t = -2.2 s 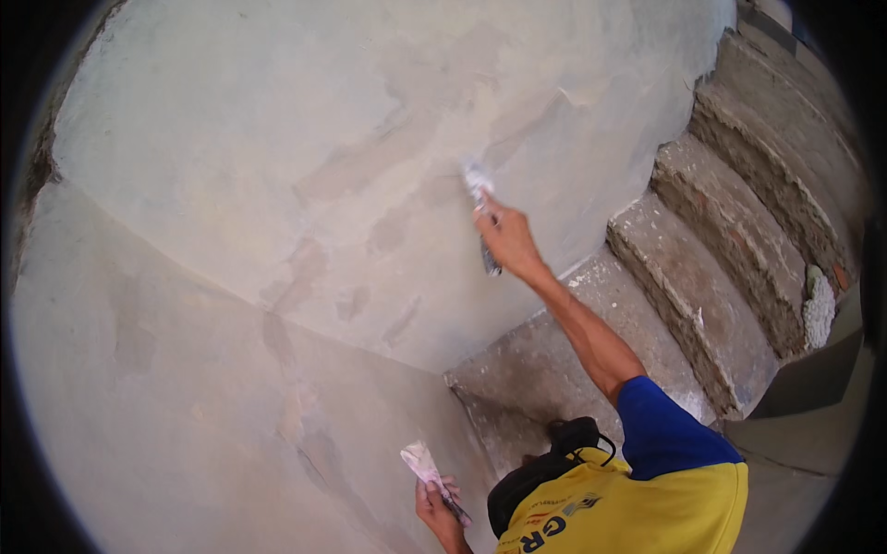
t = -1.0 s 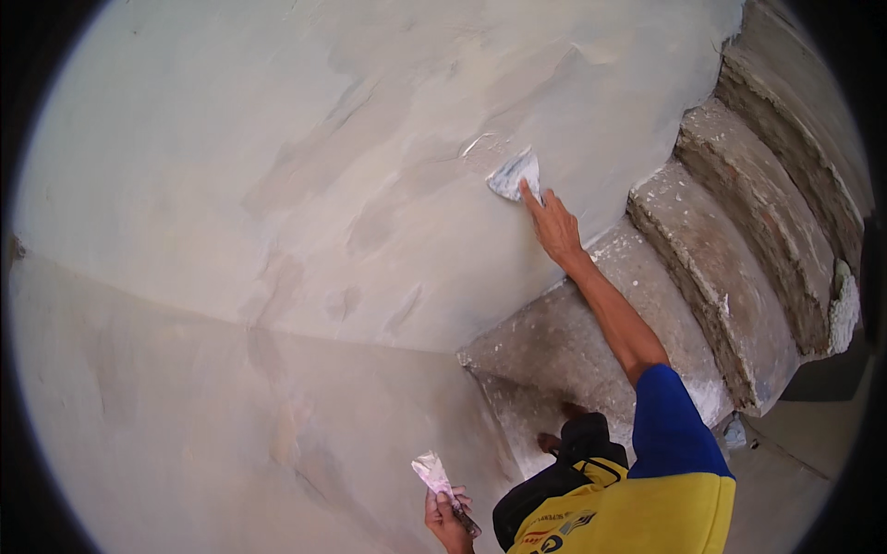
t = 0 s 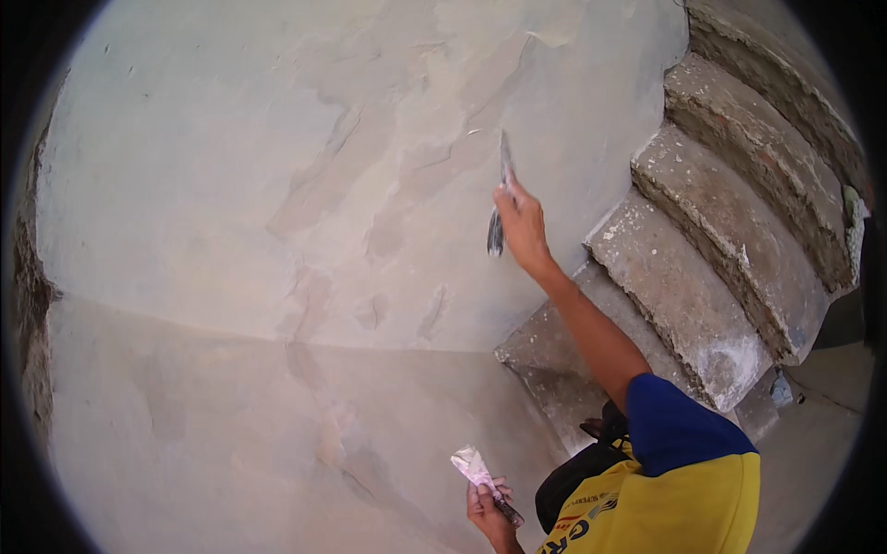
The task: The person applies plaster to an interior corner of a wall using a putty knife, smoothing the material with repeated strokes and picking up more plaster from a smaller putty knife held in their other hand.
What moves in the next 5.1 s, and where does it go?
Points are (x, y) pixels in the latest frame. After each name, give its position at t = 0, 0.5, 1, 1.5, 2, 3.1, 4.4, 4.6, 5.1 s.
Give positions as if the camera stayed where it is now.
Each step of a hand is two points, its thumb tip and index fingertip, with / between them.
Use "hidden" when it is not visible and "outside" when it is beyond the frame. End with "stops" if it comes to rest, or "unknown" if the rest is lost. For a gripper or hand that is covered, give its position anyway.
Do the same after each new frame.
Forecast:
wide putty knife: (503, 183) (491, 179) (532, 182) (466, 216) (539, 139) (514, 153) (543, 311) (557, 294) (558, 327)
narrow putty knife: (484, 482) (486, 481) (485, 481) (486, 480) (485, 482) (488, 482) (507, 430) (513, 415) (526, 418)
left hand: (481, 486)/(482, 472) (484, 486)/(485, 472) (484, 483)/(484, 471) (484, 484)/(485, 471) (485, 486)/(484, 474) (486, 484)/(485, 472) (502, 435)/(512, 426) (503, 419)/(517, 407) (518, 423)/(537, 411)
right hand: (487, 205)/(498, 179) (481, 205)/(494, 162) (522, 194)/(531, 164) (471, 232)/(471, 187) (542, 160)/(533, 126) (506, 159)/(513, 146) (559, 330)/(541, 323) (574, 311)/(565, 309) (583, 324)/(558, 317)

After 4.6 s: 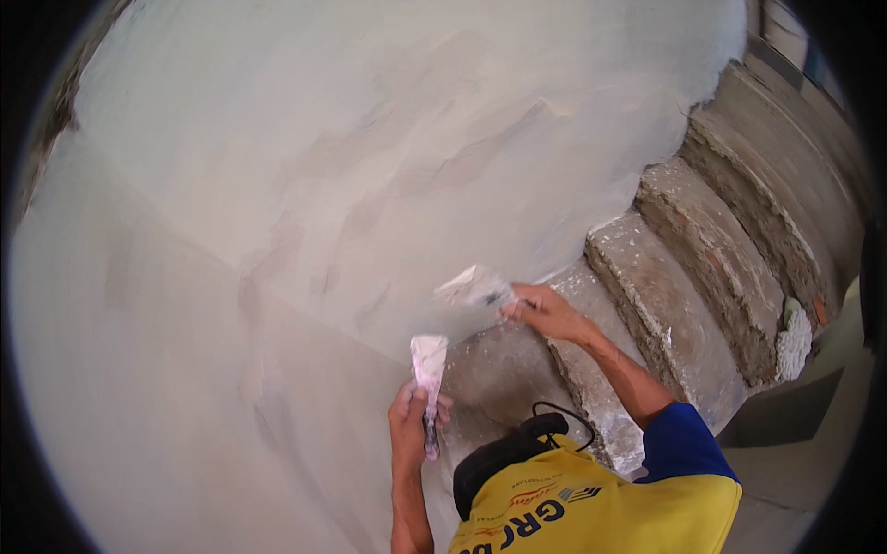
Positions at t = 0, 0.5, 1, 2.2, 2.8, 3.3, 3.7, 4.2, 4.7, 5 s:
wide putty knife: (496, 294) (490, 317) (490, 325) (450, 288) (436, 297) (349, 254) (338, 245) (350, 216) (371, 185) (368, 239)
narrow putty knife: (430, 388) (444, 384) (438, 392) (384, 365) (354, 383) (383, 452) (384, 449) (384, 452) (386, 441) (387, 441)
left hand: (421, 387)/(434, 383) (437, 384)/(454, 383) (430, 394)/(446, 389) (380, 373)/(386, 351) (356, 398)/(363, 381) (382, 458)/(387, 445) (383, 454)/(386, 441) (383, 454)/(384, 442) (384, 446)/(390, 434) (384, 446)/(390, 434)
right hand: (506, 310)/(499, 309) (511, 320)/(493, 308) (507, 322)/(488, 308) (485, 293)/(422, 290) (436, 302)/(428, 289) (343, 261)/(356, 262) (330, 248)/(341, 250) (343, 214)/(352, 217) (364, 172)/(370, 184) (359, 229)/(367, 240)

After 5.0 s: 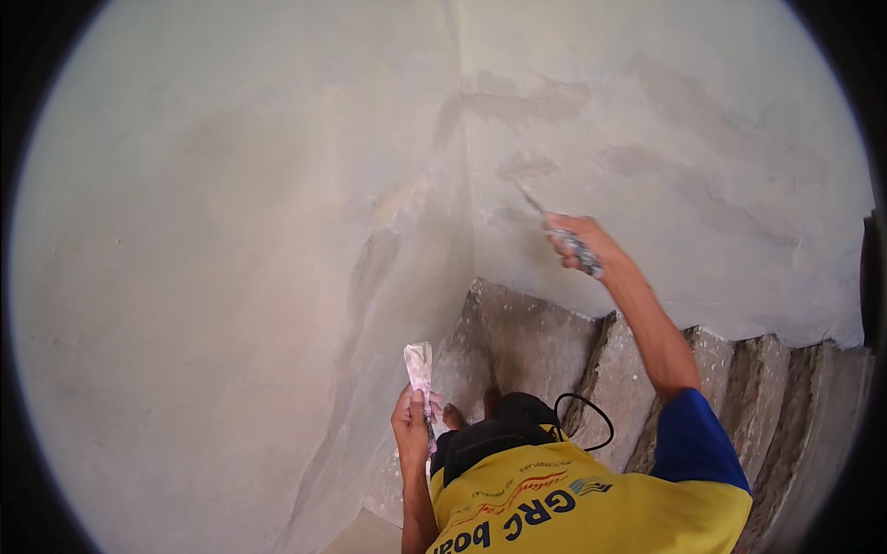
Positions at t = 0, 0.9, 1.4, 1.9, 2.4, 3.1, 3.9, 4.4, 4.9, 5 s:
wide putty knife: (553, 224) (596, 203) (599, 182) (527, 193) (587, 195) (538, 185) (522, 197) (557, 193) (607, 192) (618, 213)
right hand: (554, 211)/(551, 224) (593, 189)/(587, 203) (610, 176)/(603, 186) (532, 186)/(531, 194) (600, 188)/(596, 195) (554, 178)/(542, 183) (535, 193)/(526, 197) (575, 188)/(564, 189) (626, 193)/(611, 191) (637, 223)/(620, 218)

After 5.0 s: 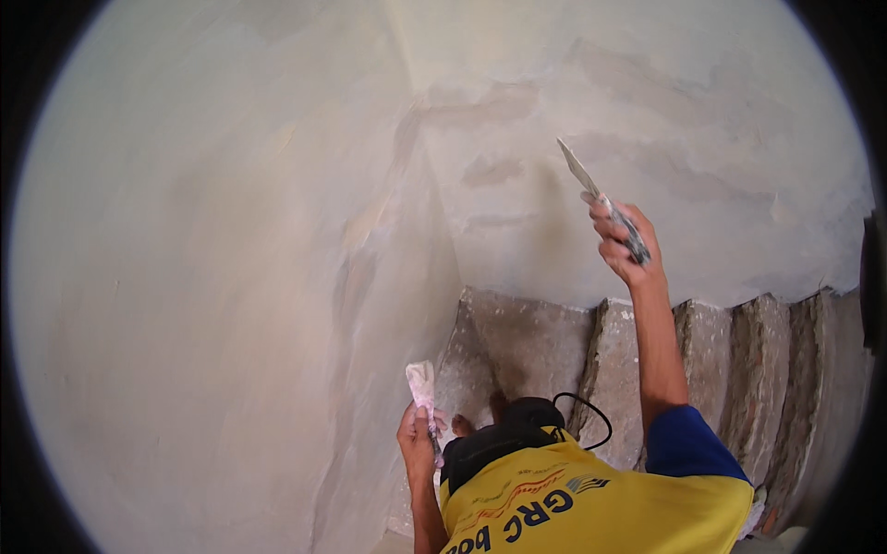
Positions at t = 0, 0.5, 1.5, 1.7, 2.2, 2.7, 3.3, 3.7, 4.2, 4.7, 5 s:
wide putty knife: (601, 199) (527, 330) (483, 232) (484, 238) (484, 221) (480, 228) (473, 207) (484, 231) (490, 209) (523, 217) (487, 215)
narrow putty knife: (424, 406) (441, 398) (461, 438) (457, 438) (453, 440) (454, 438) (454, 437) (451, 438) (452, 431) (445, 430) (443, 428)
left hand: (423, 407)/(433, 401) (436, 403)/(449, 393) (458, 441)/(464, 438) (454, 441)/(461, 438) (451, 451)/(452, 441) (452, 442)/(458, 439) (453, 441)/(460, 439) (449, 442)/(457, 439) (450, 433)/(458, 432) (441, 430)/(452, 432) (440, 430)/(451, 431)
right hand: (622, 207)/(604, 204) (539, 343)/(527, 324) (481, 243)/(477, 221) (479, 250)/(479, 227) (476, 236)/(477, 213) (475, 243)/(473, 216) (468, 230)/(468, 202) (494, 247)/(479, 224) (506, 227)/(484, 207) (533, 237)/(515, 213) (504, 231)/(482, 213)

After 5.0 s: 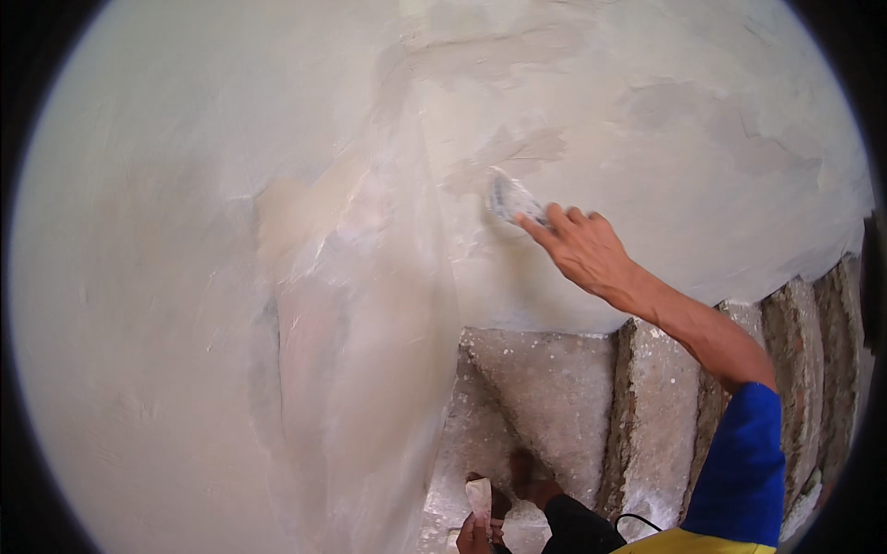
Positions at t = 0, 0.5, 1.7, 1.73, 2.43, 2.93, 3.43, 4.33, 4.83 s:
wide putty knife: (534, 216) (557, 195) (588, 233) (595, 219) (559, 198) (538, 210) (525, 221) (516, 174) (593, 170)
narrow putty knife: (481, 514) hidden (480, 520) (481, 521) (476, 524) (475, 530) (480, 517) (469, 519) (452, 518)
right hand: (560, 239)/(527, 214) (581, 220)/(553, 193) (575, 249)/(586, 205) (576, 240)/(594, 194) (529, 216)/(567, 174) (512, 229)/(546, 185) (511, 238)/(540, 194) (503, 205)/(522, 143) (592, 198)/(590, 145)

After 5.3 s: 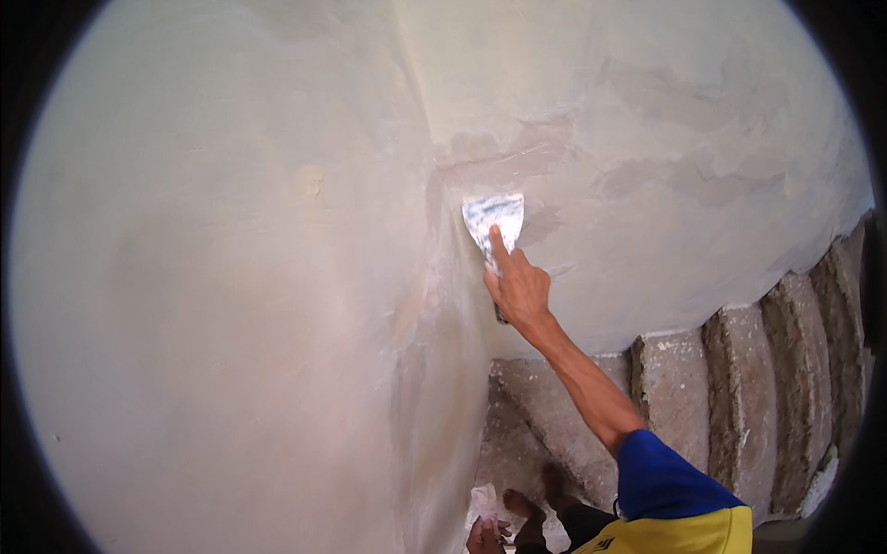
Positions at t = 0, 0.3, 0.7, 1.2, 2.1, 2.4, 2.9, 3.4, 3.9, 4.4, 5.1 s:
wide putty knife: (499, 247) (550, 191) (568, 203) (544, 209) (504, 145) (479, 137) (530, 96) (525, 166) (558, 163) (634, 363) (618, 351)
narrow putty knife: (486, 518) (491, 515) (491, 519) (494, 517) (522, 499) (517, 502) (517, 500) (507, 506) (509, 500) (543, 437) (537, 431)
left hand: (487, 523)/(503, 522) (489, 519)/(505, 519) (489, 523)/(505, 522) (491, 521)/(504, 518) (520, 501)/(528, 492) (516, 508)/(525, 501) (515, 503)/(524, 495) (508, 511)/(513, 500) (509, 507)/(517, 496) (541, 461)/(545, 434) (539, 456)/(540, 428)
right hand: (495, 272)/(500, 225) (558, 223)/(549, 184) (552, 225)/(581, 178) (527, 236)/(551, 184) (519, 137)/(525, 138) (499, 122)/(504, 127) (563, 108)/(526, 74) (533, 178)/(548, 172) (566, 177)/(580, 167) (657, 357)/(660, 344) (628, 343)/(634, 332)

